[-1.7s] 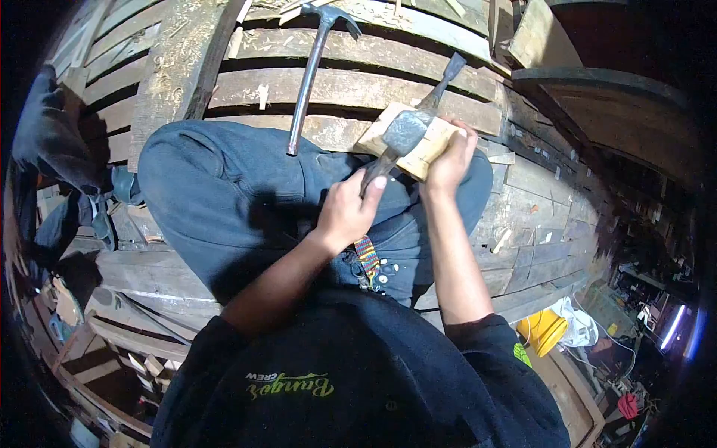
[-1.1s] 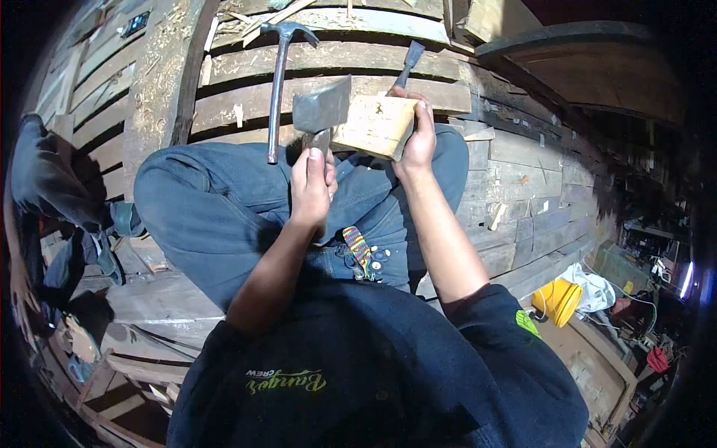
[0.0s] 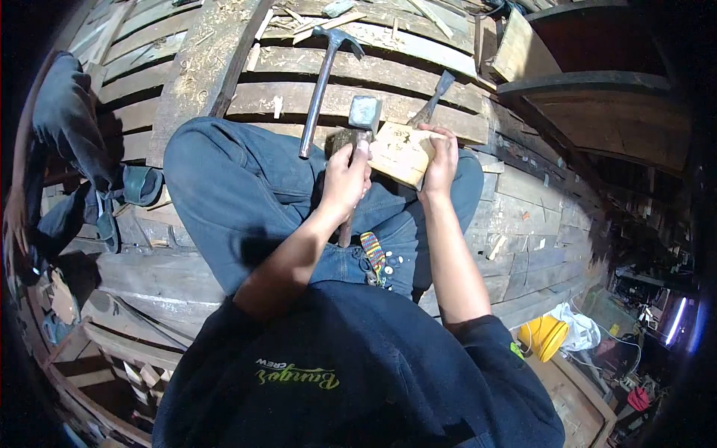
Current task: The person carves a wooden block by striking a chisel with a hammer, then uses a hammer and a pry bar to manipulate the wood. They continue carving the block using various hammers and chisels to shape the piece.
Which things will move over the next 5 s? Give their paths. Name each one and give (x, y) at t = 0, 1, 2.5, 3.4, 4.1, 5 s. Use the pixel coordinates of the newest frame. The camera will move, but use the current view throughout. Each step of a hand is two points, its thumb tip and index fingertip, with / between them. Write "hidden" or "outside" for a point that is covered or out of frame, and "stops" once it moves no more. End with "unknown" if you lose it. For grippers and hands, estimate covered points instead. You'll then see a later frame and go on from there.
small hatchet with wooden handle: (362, 125) (369, 130) (373, 139) stops
pale wooden block: (401, 155) (405, 136) (411, 142) stops
left hand: (362, 143)/(370, 159) (371, 147)/(357, 167) (379, 153)/(372, 151) (377, 155)/(369, 160) stops
right hand: (434, 138)/(433, 130) (434, 121)/(432, 113) (451, 123)/(429, 118) (452, 121)/(429, 118) (450, 122)/(433, 120) (451, 124)/(435, 122)

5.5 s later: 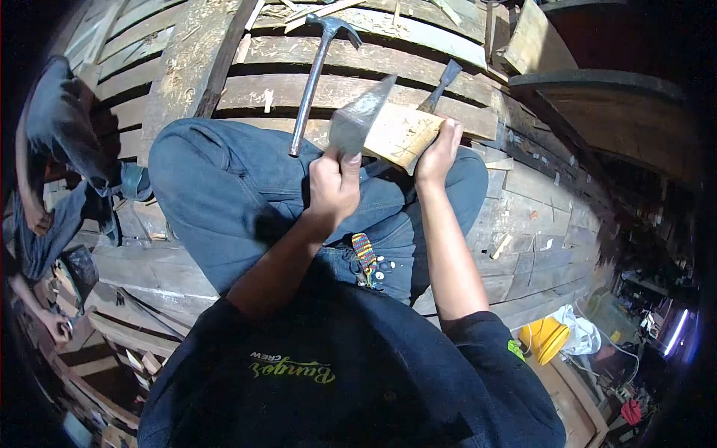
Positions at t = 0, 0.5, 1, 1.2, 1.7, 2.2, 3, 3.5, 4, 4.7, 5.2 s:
small hatchet with wooden handle: (352, 130) (365, 133) (361, 132) (375, 135) (378, 136) (382, 138) (359, 128) (361, 137) (368, 138) (376, 136) (376, 131)
left hand: (357, 150)/(354, 151) (368, 154)/(363, 151) (362, 152)/(359, 150) (371, 151)/(358, 156) (375, 151)/(360, 157) (376, 154)/(363, 156) (362, 150)/(358, 167) (366, 157)/(364, 167) (373, 158)/(365, 162) (376, 152)/(364, 155) (374, 146)/(363, 150)

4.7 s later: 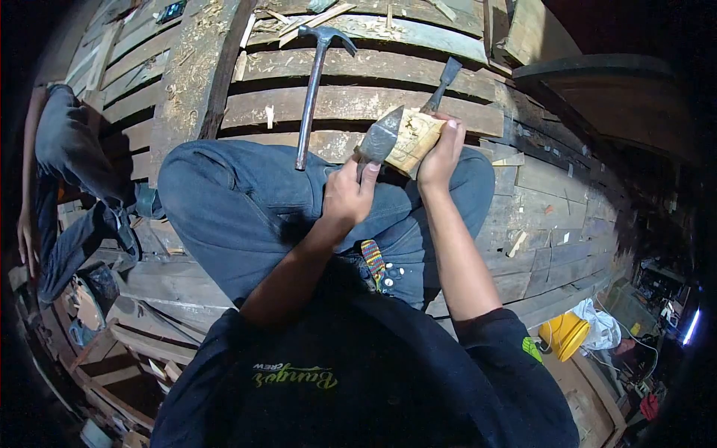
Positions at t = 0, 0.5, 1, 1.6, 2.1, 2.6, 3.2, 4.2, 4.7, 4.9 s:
small hatchet with wooden handle: (376, 144) (375, 140) (371, 136) (339, 132) (303, 129) (297, 128) (301, 129) (349, 134) (383, 152) (391, 148)
pale wooden block: (411, 142) (410, 141) (408, 139) (397, 137) (421, 114) (381, 116) (393, 128) (399, 153) (411, 161) (409, 162)
left hand: (377, 161)/(366, 165) (374, 156)/(365, 160) (370, 155)/(363, 167) (337, 139)/(348, 166) (308, 141)/(323, 163) (302, 141)/(318, 160) (306, 142)/(323, 162) (347, 157)/(359, 182) (386, 174)/(384, 186) (390, 167)/(386, 175)
right hand: (455, 121)/(436, 116) (454, 121)/(434, 117) (454, 121)/(435, 118) (438, 115)/(439, 110) (443, 144)/(450, 121) (403, 111)/(393, 110) (397, 144)/(428, 125) (428, 137)/(430, 122) (434, 142)/(434, 130) (435, 143)/(436, 131)

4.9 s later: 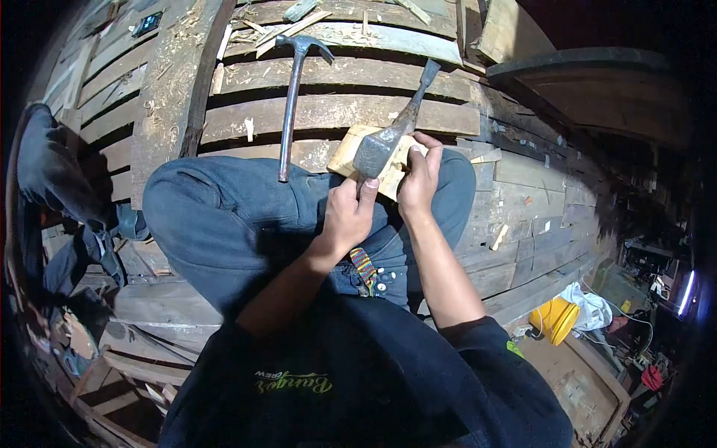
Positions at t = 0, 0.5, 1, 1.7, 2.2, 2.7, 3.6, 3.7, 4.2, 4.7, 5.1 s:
small hatchet with wooden handle: (374, 156) (370, 153) (353, 155) (390, 154) (386, 142) (385, 143) (385, 147) (375, 139) (377, 150) (382, 159) (318, 116)
pale wooden block: (392, 168) (384, 166) (375, 160) (382, 164) (378, 161) (375, 161) (381, 163) (374, 160) (370, 159) (371, 160) (355, 155)
left hand: (375, 175)/(370, 182) (369, 175)/(366, 194) (366, 156)/(364, 168) (415, 156)/(397, 142) (409, 143)/(387, 135) (413, 141)/(390, 130) (410, 148)/(385, 138) (401, 145)/(379, 148) (403, 153)/(379, 145) (413, 163)/(383, 144) (329, 98)/(326, 131)
right hand: (416, 147)/(417, 136) (415, 150)/(416, 136) (418, 144)/(420, 132) (412, 151)/(412, 139) (412, 150)/(414, 138) (413, 148)/(412, 136) (410, 148)/(415, 137) (409, 149)/(413, 138) (406, 147)/(410, 135) (404, 150)/(408, 139) (400, 149)/(409, 136)

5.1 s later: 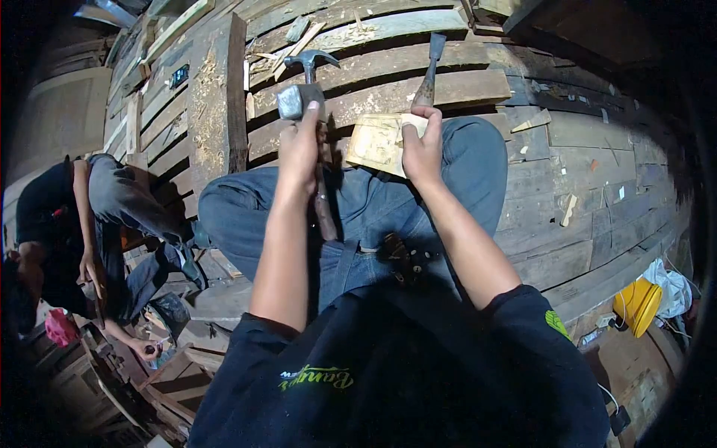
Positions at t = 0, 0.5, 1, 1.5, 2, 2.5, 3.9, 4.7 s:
small hatchet with wooden handle: (307, 118) (289, 94) (274, 117) stops
pale wooden block: (382, 143) (380, 142) (377, 144) (364, 174) (348, 182) stops
steel claw hammer: (310, 76) (310, 76) (304, 109) (296, 105) (248, 116) (226, 125) (253, 121) (131, 236)
chisel with wooden handle: (430, 74) (430, 74) (430, 74) (430, 74) (429, 85) (412, 68) (387, 190) (400, 225)
left hand: (311, 100)/(323, 128) (295, 90)/(284, 99) (320, 125)/(306, 119) (322, 129)/(301, 108) (290, 103)/(291, 111) (274, 107)/(278, 106) (297, 107)/(301, 122) (193, 176)/(228, 196)
right hand: (409, 126)/(416, 112) (406, 126)/(415, 109) (405, 126)/(414, 109) (423, 161)/(423, 139) (446, 90)/(419, 71) (427, 72)/(411, 54) (371, 191)/(391, 173) (369, 229)/(380, 220)

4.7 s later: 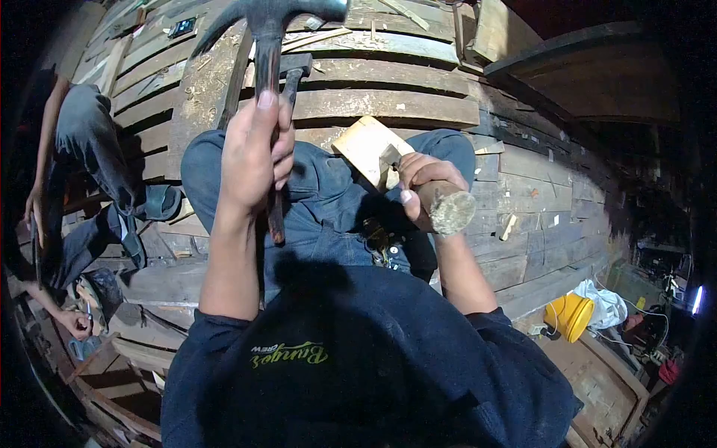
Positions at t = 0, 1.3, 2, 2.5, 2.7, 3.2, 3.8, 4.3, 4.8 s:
steel claw hammer: (267, 78) (346, 172) (422, 237) (405, 220) (395, 220) (423, 248) (398, 229) (423, 240) (415, 258)
chisel with wooden handle: (426, 188) (429, 170) (417, 158) (411, 167) stops
left hand: (265, 88)/(284, 124) (347, 203)/(342, 206) (406, 255)/(383, 238) (391, 242)/(379, 222) (393, 239)/(366, 225) (414, 265)/(383, 246) (395, 244)/(367, 232) (411, 259)/(385, 243) (405, 262)/(380, 246)
right hand: (402, 187)/(417, 179) (401, 162)/(414, 154) (396, 154)/(408, 143) (396, 166)/(407, 157) (396, 172)/(407, 163) (396, 169)/(406, 159) (403, 174)/(415, 166) stops

